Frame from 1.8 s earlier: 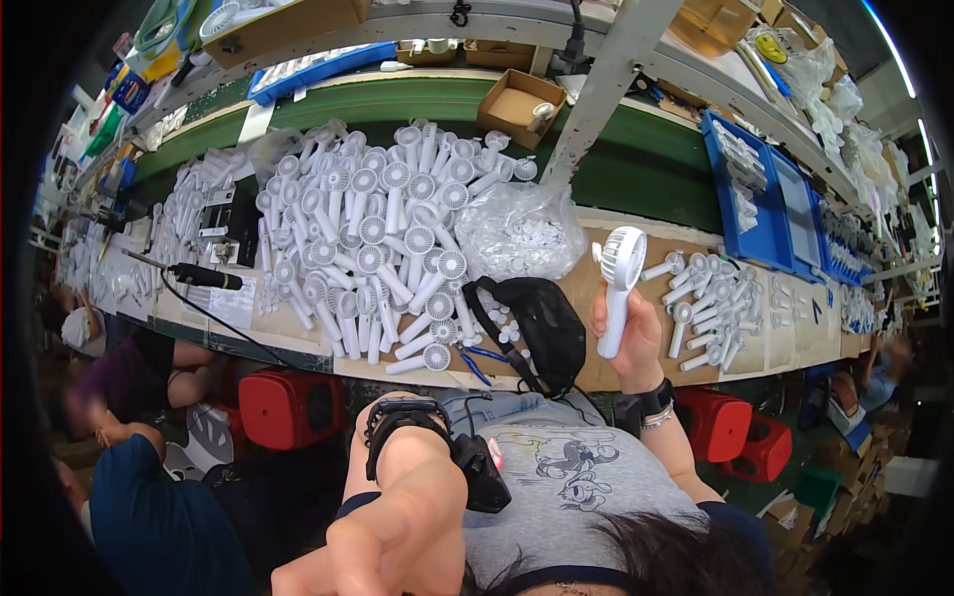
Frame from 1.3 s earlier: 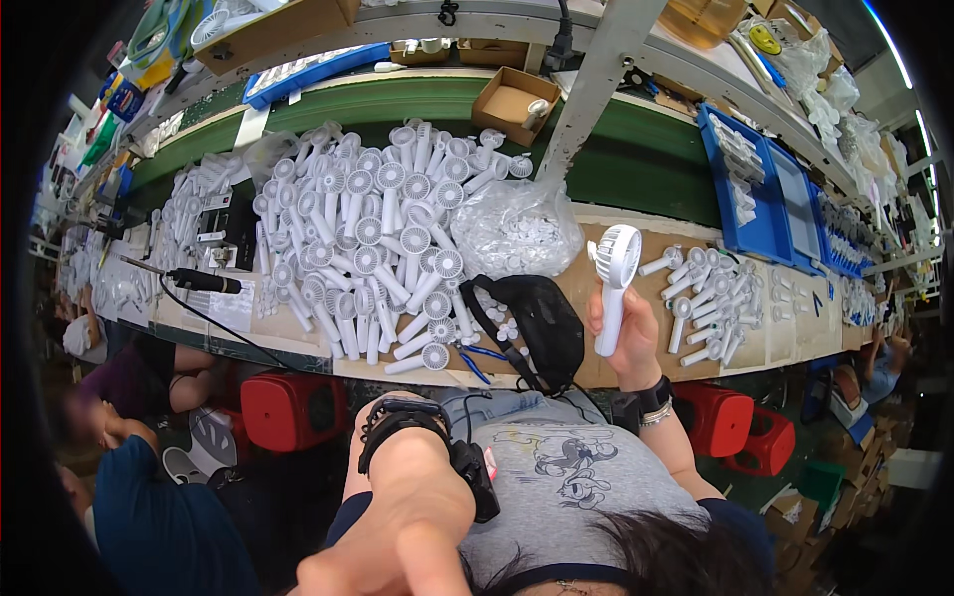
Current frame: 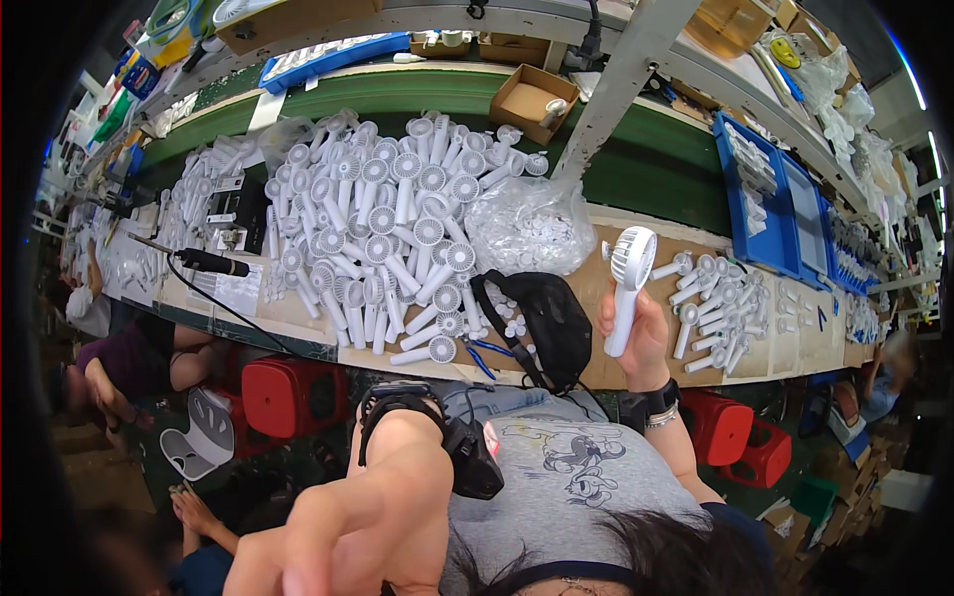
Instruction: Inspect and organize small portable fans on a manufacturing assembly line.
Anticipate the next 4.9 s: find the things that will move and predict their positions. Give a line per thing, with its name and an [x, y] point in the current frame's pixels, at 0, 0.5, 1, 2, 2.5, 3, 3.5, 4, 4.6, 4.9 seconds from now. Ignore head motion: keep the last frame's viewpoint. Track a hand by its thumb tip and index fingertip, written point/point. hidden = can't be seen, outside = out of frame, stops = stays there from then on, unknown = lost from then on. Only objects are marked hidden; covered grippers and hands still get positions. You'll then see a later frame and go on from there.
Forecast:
white handheld fan: [628, 286] [610, 278] [602, 279] [591, 276] [621, 270] [625, 272] [623, 273] [625, 273] [603, 272] [593, 278]
left hand: outside outside outside outside outside outside outside outside outside [424, 571]/outside
right hand: [645, 292]/[611, 277] [618, 293]/[599, 280] [609, 294]/[594, 277] [596, 295]/[584, 276] [624, 287]/[613, 267] [628, 287]/[618, 266] [627, 287]/[615, 270] [632, 286]/[616, 272] [609, 283]/[594, 274] [594, 292]/[583, 278]

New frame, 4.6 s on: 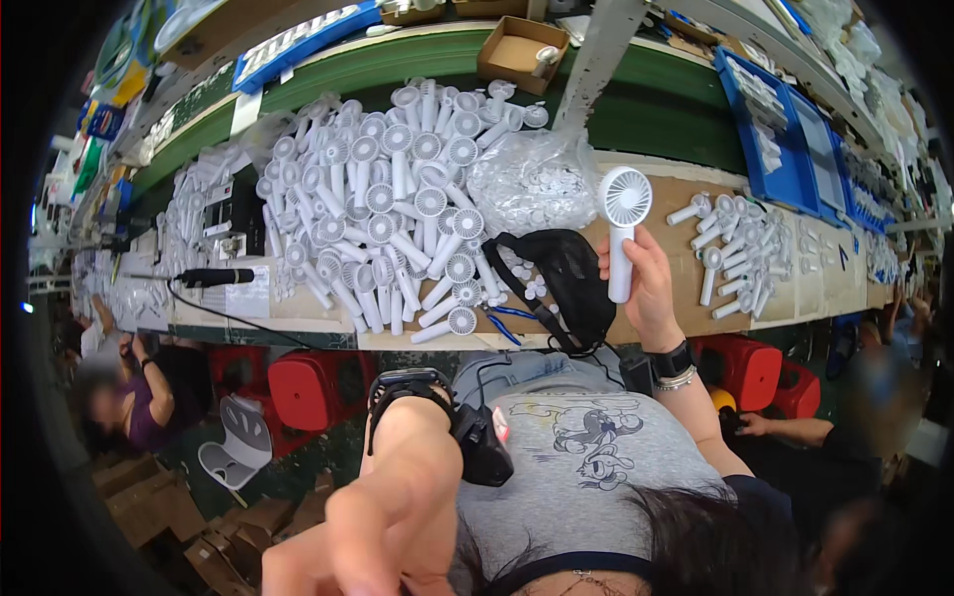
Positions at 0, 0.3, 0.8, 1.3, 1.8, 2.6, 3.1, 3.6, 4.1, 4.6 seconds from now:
white handheld fan: [623, 228] [613, 234] [607, 257] [559, 277] [581, 275] [510, 230] [423, 147] [421, 159] stops
left hand: outside outside [581, 562]/outside [625, 514]/[707, 555] [542, 284]/[532, 277] [509, 273]/[507, 266] [427, 162]/[421, 174] [404, 185]/[400, 186] [400, 223]/[394, 208] [441, 222]/[441, 206]
right hand: [631, 240]/[614, 230] [616, 250]/[602, 236] [609, 271]/[600, 252] [561, 297]/[557, 275] [589, 288]/[574, 273] [531, 269]/[532, 238] [610, 277]/[601, 267] [651, 285]/[659, 280] [692, 282]/[709, 285] [690, 267]/[698, 271]

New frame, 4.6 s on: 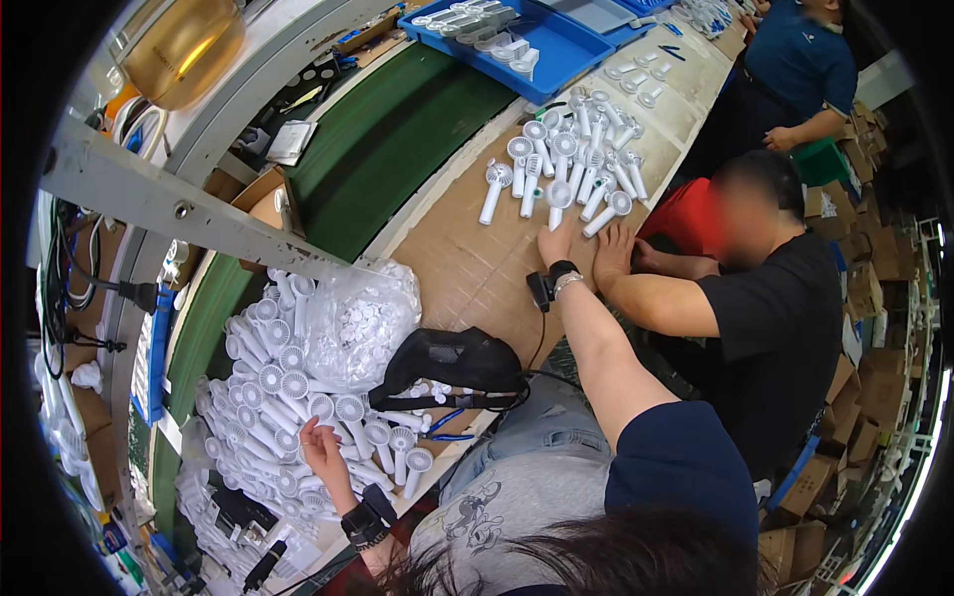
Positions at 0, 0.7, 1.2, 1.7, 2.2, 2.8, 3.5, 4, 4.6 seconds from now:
white handheld fan with green-dot cap: [558, 203] [554, 234] [439, 367] [403, 379] [402, 417] [409, 397] [417, 388] [415, 390] [419, 408]
white handheld fan: [529, 182] [536, 226] [410, 365] [335, 405] [345, 460] [344, 450] [349, 438] [349, 433] [345, 442]
left hand: [327, 430]/[317, 418] [355, 403]/[350, 392] [405, 348]/[411, 334] [346, 385]/[355, 377] [372, 432]/[378, 394] [376, 429]/[383, 394] [363, 422]/[365, 403] [352, 420]/[354, 389] [349, 426]/[360, 395]
right hand: [545, 225]/[556, 218] [528, 256]/[530, 257] [440, 365]/[440, 347] [431, 368]/[424, 366] [440, 384]/[426, 374] [444, 378]/[432, 362] [434, 374]/[425, 354] [422, 375]/[411, 356] [435, 381]/[426, 370]

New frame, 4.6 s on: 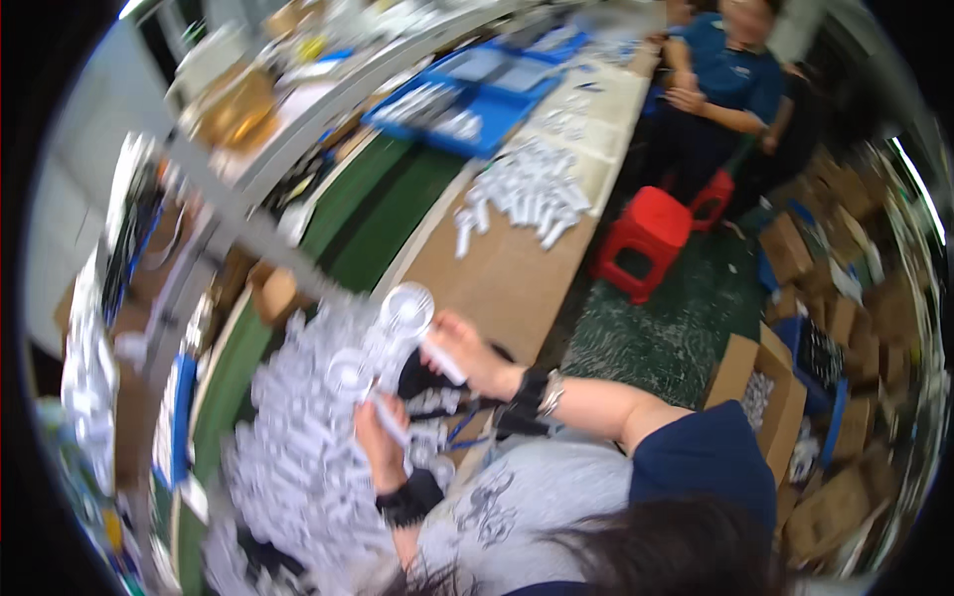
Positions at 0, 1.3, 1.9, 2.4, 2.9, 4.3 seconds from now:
white handheld fan with green-dot cap: [419, 328] [423, 325] [421, 332] [426, 331] [439, 314] [430, 335]
white handheld fan: [364, 392] [366, 391] [364, 393] [364, 394] [322, 422] [337, 435]
left hand: [367, 396]/[375, 375] [367, 394]/[377, 373] [365, 396]/[376, 373] [366, 396]/[377, 374] [318, 432]/[337, 398] [329, 447]/[352, 417]
right hand: [432, 331]/[425, 330] [429, 330]/[424, 325] [428, 335]/[422, 330] [433, 333]/[426, 329] [451, 310]/[428, 318] [441, 334]/[419, 334]

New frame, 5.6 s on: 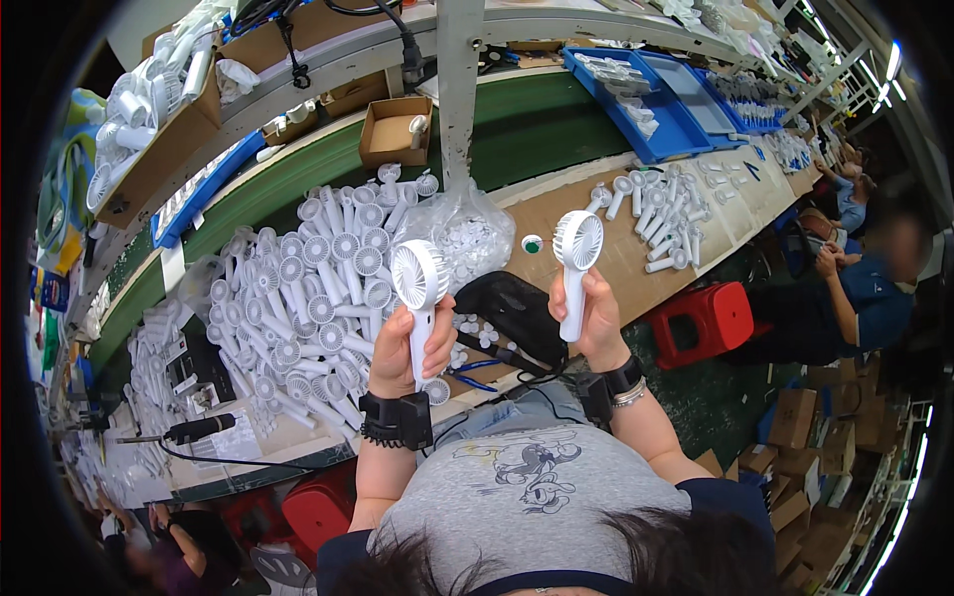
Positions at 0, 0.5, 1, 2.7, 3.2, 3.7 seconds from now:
white handheld fan with green-dot cap: [575, 268] [572, 269] [569, 270] [547, 279] stops

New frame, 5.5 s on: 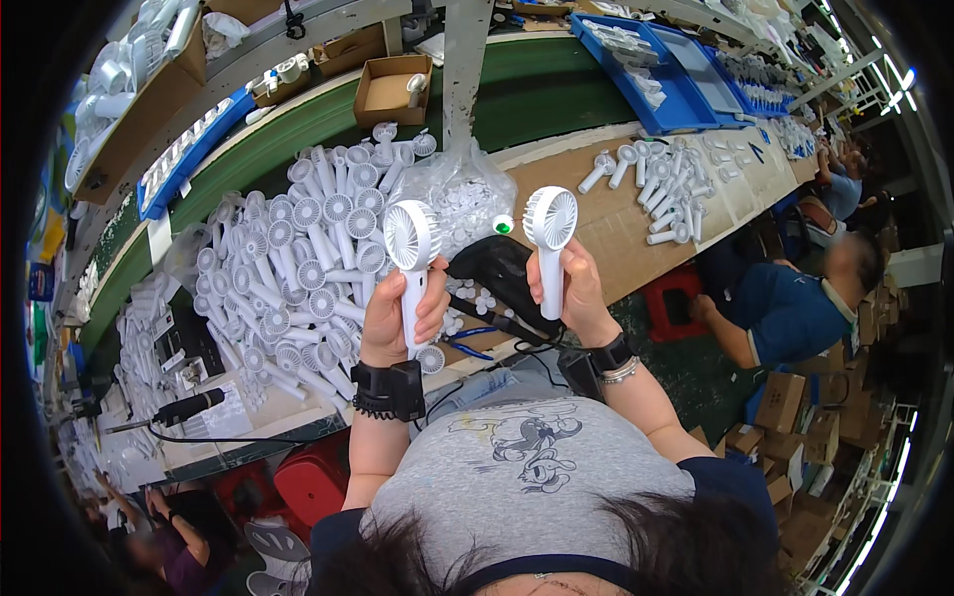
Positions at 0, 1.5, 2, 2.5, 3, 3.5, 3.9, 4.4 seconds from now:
white handheld fan: hidden [425, 266] [429, 264] [432, 262] [430, 264] [426, 259] [435, 260] [448, 263]
right hand: [565, 245]/[536, 242] [559, 255]/[534, 243] [562, 249]/[535, 234] [562, 250]/[533, 236] [560, 250]/[531, 237] [543, 261]/[522, 249] [539, 265]/[523, 249] [555, 255]/[537, 243]

